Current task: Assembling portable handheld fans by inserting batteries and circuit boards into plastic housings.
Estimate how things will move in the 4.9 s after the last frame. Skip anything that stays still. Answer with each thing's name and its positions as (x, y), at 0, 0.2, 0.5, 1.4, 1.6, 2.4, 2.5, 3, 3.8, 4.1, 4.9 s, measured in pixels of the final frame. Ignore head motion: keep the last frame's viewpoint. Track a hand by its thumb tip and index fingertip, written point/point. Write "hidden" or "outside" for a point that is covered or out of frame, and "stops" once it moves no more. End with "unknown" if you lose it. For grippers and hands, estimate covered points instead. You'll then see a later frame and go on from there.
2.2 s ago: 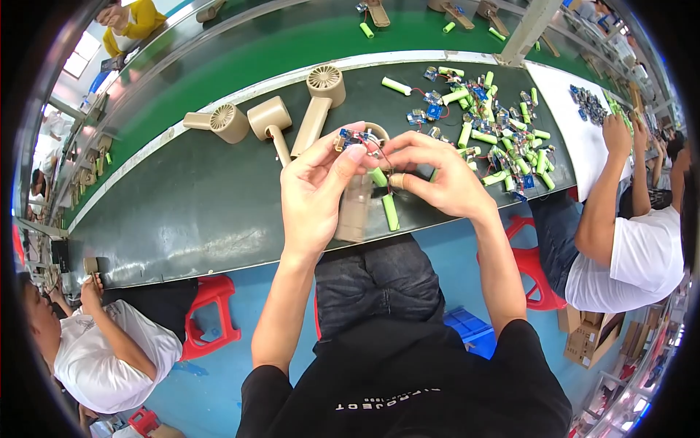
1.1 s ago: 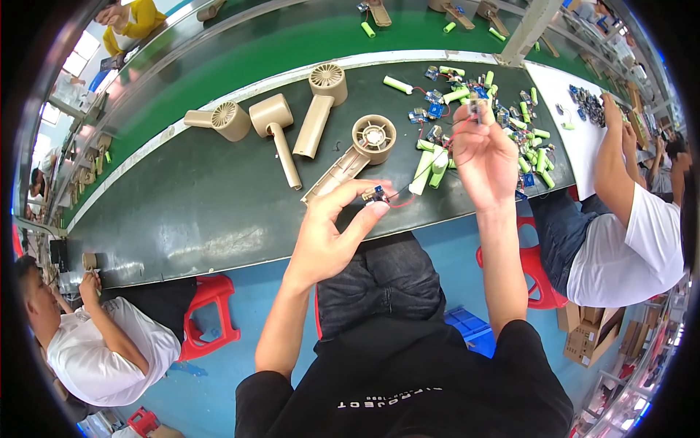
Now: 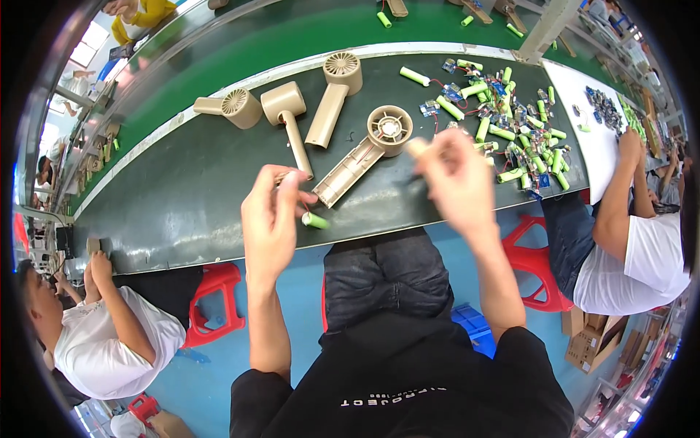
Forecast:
beige fan housing: (367, 153) (375, 159) (387, 160) (387, 160) (387, 160) (387, 167) (388, 168) (386, 169) (352, 172) (156, 177) (144, 179)
beige fan housing: (231, 107) (231, 107) (231, 107) (231, 107) (231, 107) (231, 107) (231, 107) (231, 107) (231, 107) (231, 107) (216, 113)
green battery with wired circuit board: (307, 208) (327, 215) (336, 202) (360, 166) (370, 166) (373, 165) (374, 165) (373, 166) (330, 186) (145, 188) hidden
left hand: (292, 176)/(304, 181) (330, 189)/(334, 191) (371, 185)/(366, 171) (361, 177)/(363, 149) (369, 179)/(372, 152) (372, 178)/(372, 151) (371, 179)/(372, 151) (375, 179)/(372, 154) (332, 196)/(327, 172) (156, 191)/(150, 179) (202, 123)/(203, 110)
right hand: (416, 146)/(431, 144) (375, 175)/(394, 162) (396, 182)/(408, 167) (386, 162)/(384, 155) (385, 163)/(386, 157) (386, 164)/(388, 158) (386, 164)/(388, 157) (387, 164)/(387, 156) (421, 155)/(418, 141) (443, 151)/(440, 137) (458, 103)/(455, 87)

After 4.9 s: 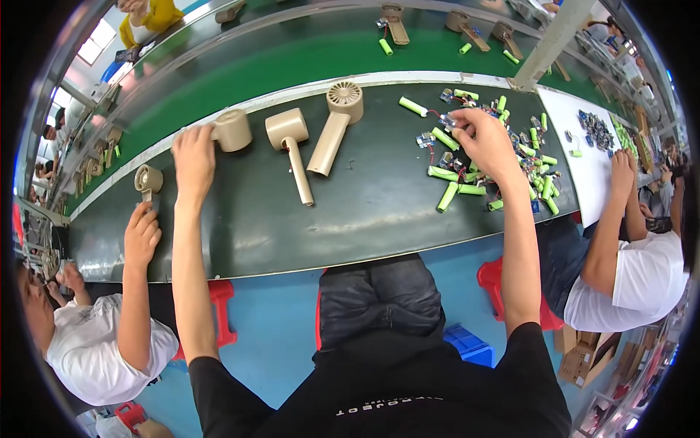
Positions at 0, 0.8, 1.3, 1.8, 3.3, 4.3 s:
beige fan housing: (222, 131) (381, 190) (381, 190) (381, 190) (388, 194) (387, 196)
green battery with wired circuit board: (458, 127) (461, 156) (382, 185) (352, 196) (372, 198) (375, 200)
left hand: (208, 140)/(209, 126) (364, 212)/(354, 199) (359, 211)/(363, 188) (372, 190)/(370, 192) (368, 207)/(372, 181) (370, 209)/(375, 183)
right hand: (455, 133)/(453, 117) (483, 122)/(479, 101) (409, 193)/(412, 176) (387, 196)/(381, 185) stops

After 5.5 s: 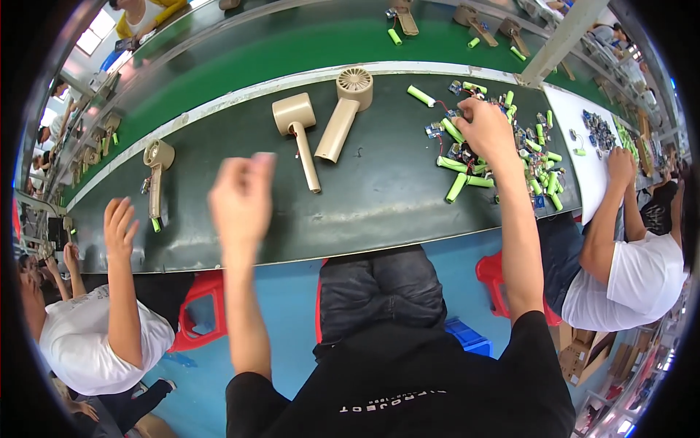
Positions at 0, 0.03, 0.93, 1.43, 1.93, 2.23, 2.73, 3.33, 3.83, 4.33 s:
beige fan housing: (299, 130) (299, 130) (397, 174) (397, 170) (397, 170) (397, 170) (401, 178) (401, 180) (398, 183) (394, 184)
green battery with wired circuit board: (429, 100) (426, 98) (436, 204) (316, 206) (323, 196) (365, 176) (378, 175) (386, 179) stops
left hand: (237, 160)/(226, 173) (274, 162)/(257, 177) (406, 233)/(390, 216) (376, 196)/(385, 174) (393, 181)/(388, 177) (385, 169)/(386, 171) (374, 186)/(374, 164) (377, 192)/(380, 167) (383, 194)/(386, 170) (377, 192)/(386, 170)
right hand: (462, 114)/(466, 104) (458, 116)/(463, 104) (459, 180)/(459, 148) (419, 189)/(414, 169) (403, 184)/(404, 167) (401, 180)/(400, 167) (401, 176)/(401, 168) (398, 179)/(399, 174) stops

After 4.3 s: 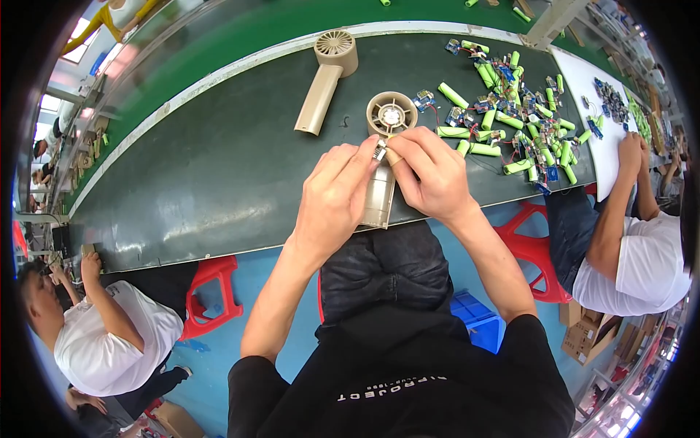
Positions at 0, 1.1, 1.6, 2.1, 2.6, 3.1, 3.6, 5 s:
beige fan housing: (384, 155) (386, 148) (142, 169) (137, 164) (137, 164) hidden hidden hidden
beige fan housing: (328, 77) (328, 77) (328, 77) (328, 77) (340, 101) (336, 111) (336, 111) (335, 134)
green battery with wired circuit board: (380, 151) (380, 151) (132, 183) (146, 209) hidden hidden hidden hidden
green battery with wired circuit board: (450, 96) (450, 96) (443, 93) (459, 102) (468, 102) (313, 166) (322, 132) (334, 139)
left hand: (369, 164)/(378, 139) (390, 177)/(377, 138) (143, 184)/(134, 174) (285, 117)/(243, 86) (339, 132)/(347, 136) (315, 138)/(314, 103) (342, 119)/(335, 120) (333, 145)/(334, 120)
right hand: (391, 152)/(392, 144) (398, 148)/(395, 138) (437, 108)/(446, 97) (459, 108)/(454, 92) (471, 118)/(470, 101) (384, 130)/(391, 107) (378, 146)/(381, 121) (350, 129)/(354, 123)

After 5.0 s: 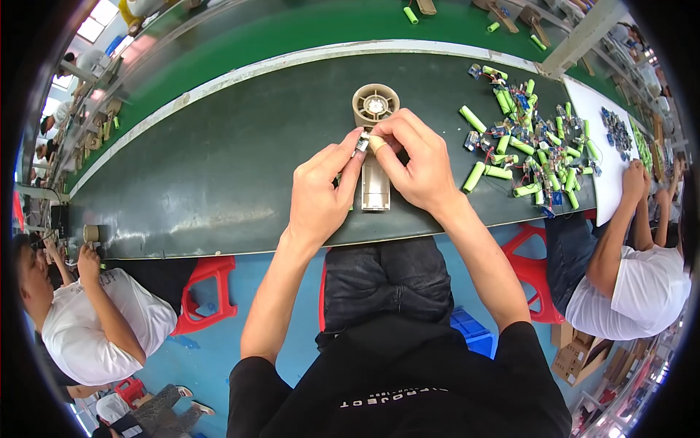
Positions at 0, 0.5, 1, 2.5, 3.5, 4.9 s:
beige fan housing: (375, 145) (372, 131) (384, 150) (375, 139) (151, 167) hidden
green battery with wired circuit board: (360, 149) (359, 146) (354, 160) (355, 157) (161, 207) hidden
left hand: (358, 155)/(361, 131) (354, 153)/(360, 127) (351, 161)/(356, 140) (350, 162)/(358, 140) (148, 175)/(142, 165) (500, 165)/(507, 131)
right hand: (376, 141)/(380, 136) (374, 139)/(377, 136) (364, 151)/(367, 143) (372, 149)/(370, 141) (421, 267)/(426, 255) (547, 170)/(549, 161)

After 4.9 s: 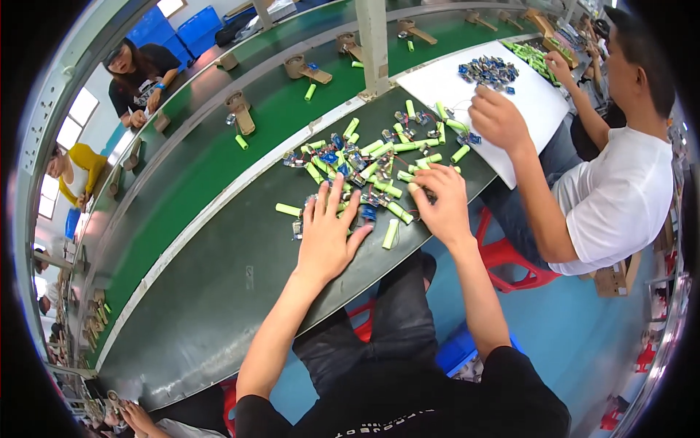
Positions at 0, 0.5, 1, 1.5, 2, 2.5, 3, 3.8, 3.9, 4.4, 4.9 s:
green battery with wired circuit board: (420, 186) (393, 141) (377, 150) (324, 167) (336, 164) (340, 155) hidden hidden hidden hidden hidden
green battery with blue circuit board: hidden hidden hidden (388, 166) (419, 122) hidden hidden hidden hidden hidden hidden
green battery with wired circuit board: hidden hidden hidden hidden hidden (353, 173) (380, 175) hidden hidden hidden hidden
left hand: (365, 224)/(354, 190) (339, 210)/(324, 187) (345, 174)/(331, 149) (334, 149)/(339, 145) (351, 153)/(350, 156) (351, 139)/(354, 144) (355, 171)/(352, 158) (333, 177)/(324, 147) (331, 182)/(326, 154) (326, 172)/(323, 143) (497, 357)/(493, 351)
right hand: (418, 190)/(416, 180) (399, 128)/(400, 119) (392, 127)/(392, 119) (374, 177)/(377, 147) (431, 107)/(419, 84) (363, 173)/(362, 154) (374, 140)/(370, 139) (431, 147)/(433, 136) (437, 183)/(437, 174) (440, 383)/(434, 381) (462, 348)/(455, 351)

